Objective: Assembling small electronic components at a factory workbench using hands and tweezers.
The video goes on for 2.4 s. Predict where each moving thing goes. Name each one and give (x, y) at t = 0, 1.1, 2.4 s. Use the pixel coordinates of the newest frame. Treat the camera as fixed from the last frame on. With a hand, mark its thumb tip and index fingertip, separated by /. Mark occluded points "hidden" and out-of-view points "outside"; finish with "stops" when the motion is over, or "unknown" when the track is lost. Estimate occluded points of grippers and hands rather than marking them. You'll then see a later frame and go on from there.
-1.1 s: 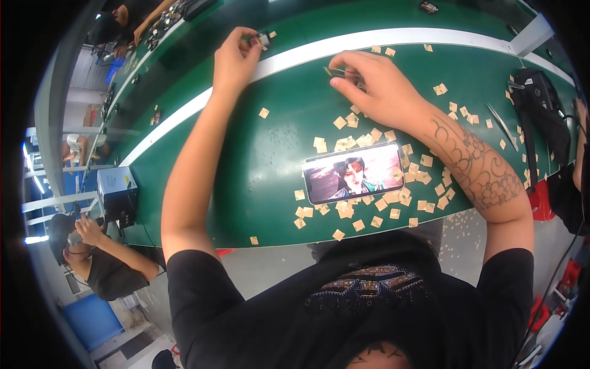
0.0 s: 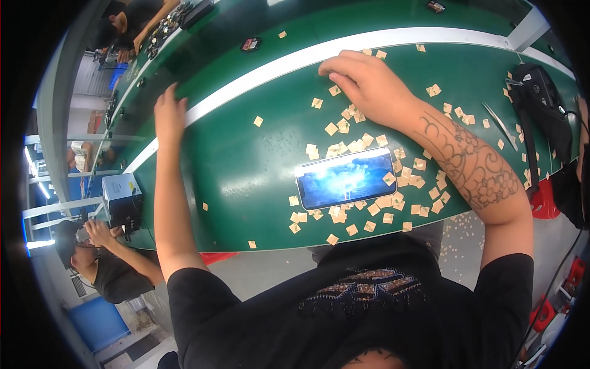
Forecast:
metal tweezers: hidden (330, 112) (353, 100)
left hand: (183, 100)/(177, 82) (309, 129)/(311, 85) (307, 129)/(318, 114)
right hand: (332, 74)/(325, 70) (346, 113)/(334, 106) (340, 102)/(345, 102)

